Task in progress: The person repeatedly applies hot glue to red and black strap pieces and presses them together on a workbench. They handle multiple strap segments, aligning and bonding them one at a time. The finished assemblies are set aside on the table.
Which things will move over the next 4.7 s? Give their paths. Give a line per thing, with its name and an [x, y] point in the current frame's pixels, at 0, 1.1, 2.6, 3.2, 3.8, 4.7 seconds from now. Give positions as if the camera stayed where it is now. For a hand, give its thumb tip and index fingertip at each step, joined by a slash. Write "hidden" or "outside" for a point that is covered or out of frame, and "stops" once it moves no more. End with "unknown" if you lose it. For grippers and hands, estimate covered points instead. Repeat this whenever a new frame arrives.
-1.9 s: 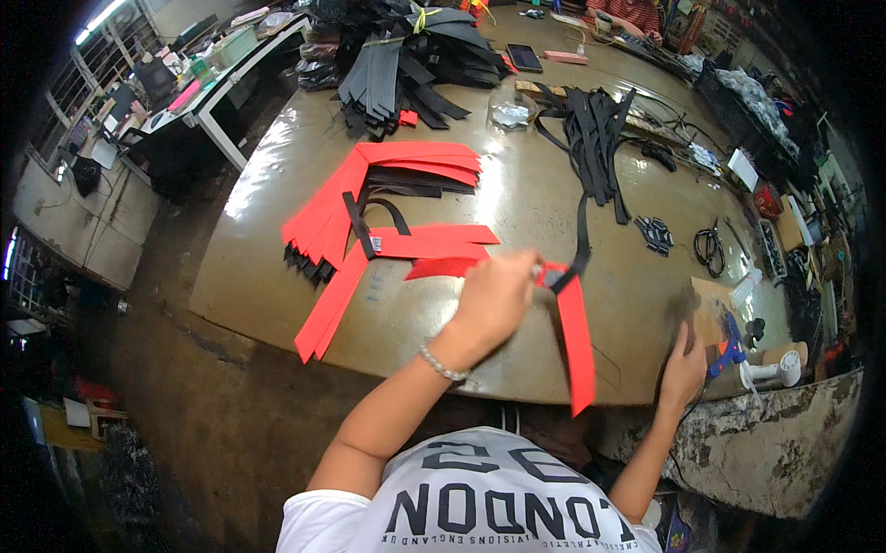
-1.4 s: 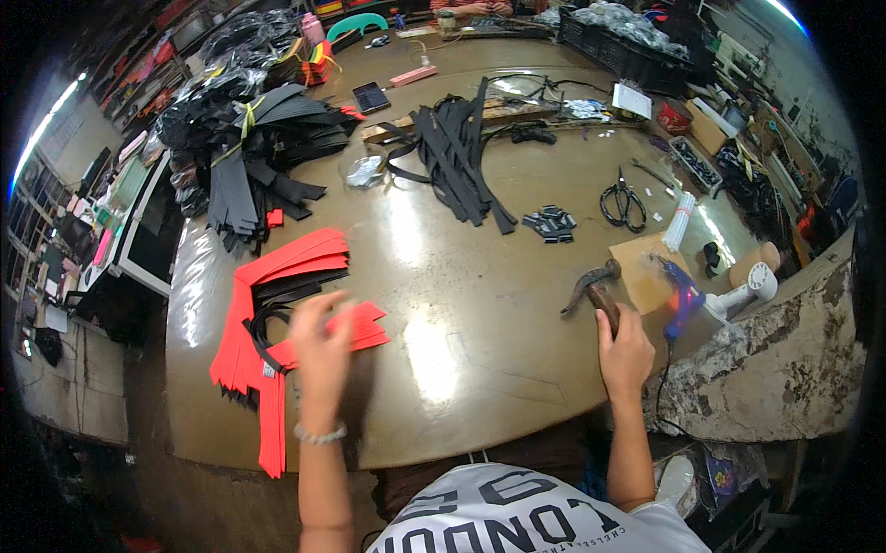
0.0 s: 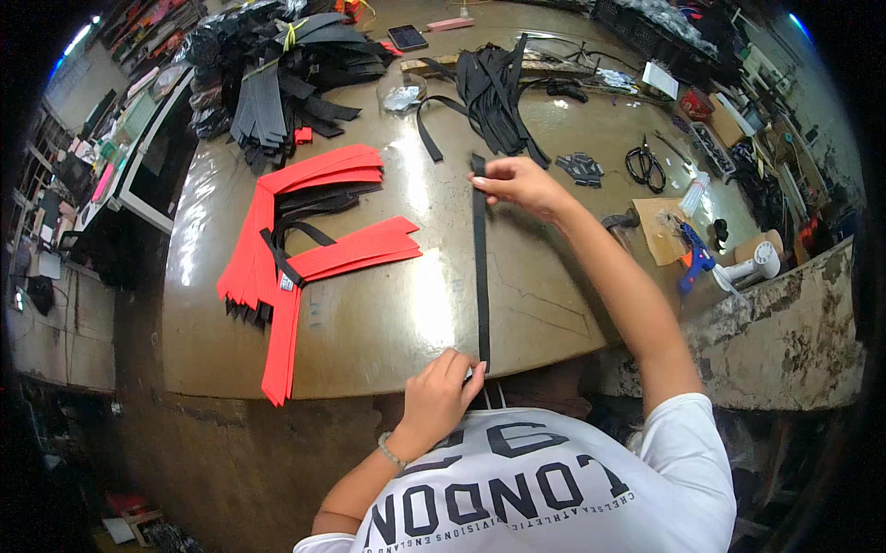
long black strap: [482, 265] [453, 255] [435, 219] [435, 219] [435, 219] [454, 229]
blue hot glue gun: [695, 256] [700, 237] [659, 196] [695, 247] stops
red V-shaped strap: [266, 184] [266, 184] [266, 184] [266, 194] [474, 219] [455, 251]
small white label: [468, 376] [466, 391] [437, 380] [429, 344] [414, 279] hidden
left hand: [480, 371]/[472, 368] [484, 384]/[481, 371] [471, 377]/[464, 353] [280, 205]/[263, 208] [436, 250]/[426, 179] [479, 387]/[475, 368]
right hand: [472, 183]/[472, 187] [703, 245]/[709, 248] [634, 221]/[641, 210] [664, 275]/[667, 289] [478, 231]/[486, 184] [461, 260]/[454, 242]

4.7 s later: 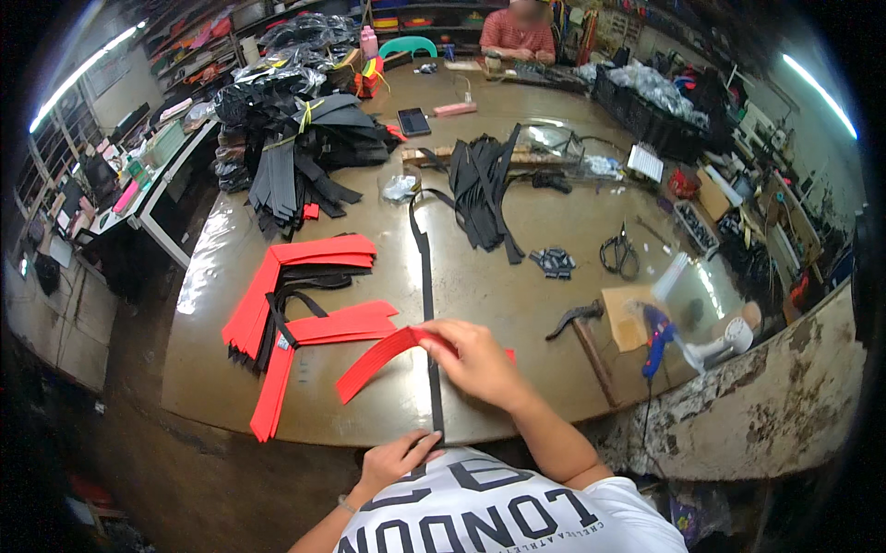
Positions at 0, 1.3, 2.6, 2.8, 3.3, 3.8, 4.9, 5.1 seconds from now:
long black strap: [429, 315] [430, 333] stops
blue hot glue gun: [658, 335] [658, 335] [657, 333] [664, 330] [594, 305] [475, 321] [665, 328] [659, 343]
red V-shaped strap: [419, 337] [438, 352] [435, 356] stops
left hand: [440, 452]/[437, 435] [447, 448]/[446, 438] [422, 375]/[433, 357] [423, 374]/[433, 356] [425, 367]/[423, 354] [425, 369]/[421, 357] [420, 371]/[418, 356] [418, 372]/[417, 357]
right hand: [425, 345]/[422, 329] [445, 355]/[449, 342] [624, 349]/[644, 361] [657, 336]/[671, 333] [590, 321]/[606, 303] [478, 337]/[489, 309] [655, 325]/[660, 333] [645, 357]/[653, 371]

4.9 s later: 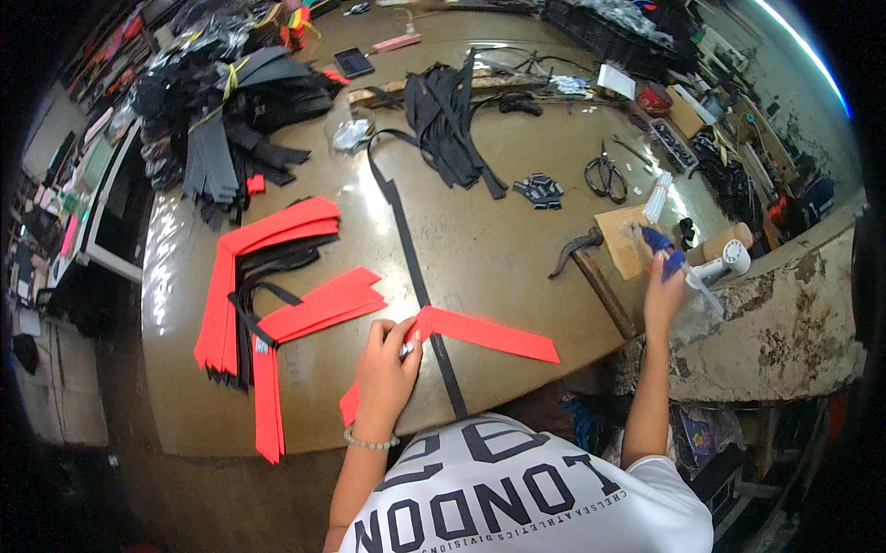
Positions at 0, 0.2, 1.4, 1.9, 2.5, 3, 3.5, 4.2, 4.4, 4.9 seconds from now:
blue hot glue gun: [666, 253] [661, 268] stops
small black fabric tab: hidden hidden [534, 194] [496, 261] [440, 353] [415, 360] [426, 337] [433, 335] [435, 335] hidden
small white label: [407, 348] [406, 350] [405, 348] [408, 371] [417, 388] [385, 379] [403, 351] [409, 350] stops
left hand: [419, 338]/[413, 322] [417, 340]/[412, 323] [417, 339]/[411, 326] [433, 357]/[424, 338] [446, 379]/[438, 373] [404, 359]/[397, 362] [424, 338]/[408, 339] [428, 339]/[423, 326] stops
right hand: [656, 250]/[658, 256] [647, 283]/[656, 296] [537, 205]/[538, 201] [473, 331]/[458, 320] [458, 370]/[452, 354] [471, 346]/[472, 338] [472, 345]/[474, 339] [461, 411]/[445, 391] [463, 372]/[446, 360] [437, 315]/[437, 310]

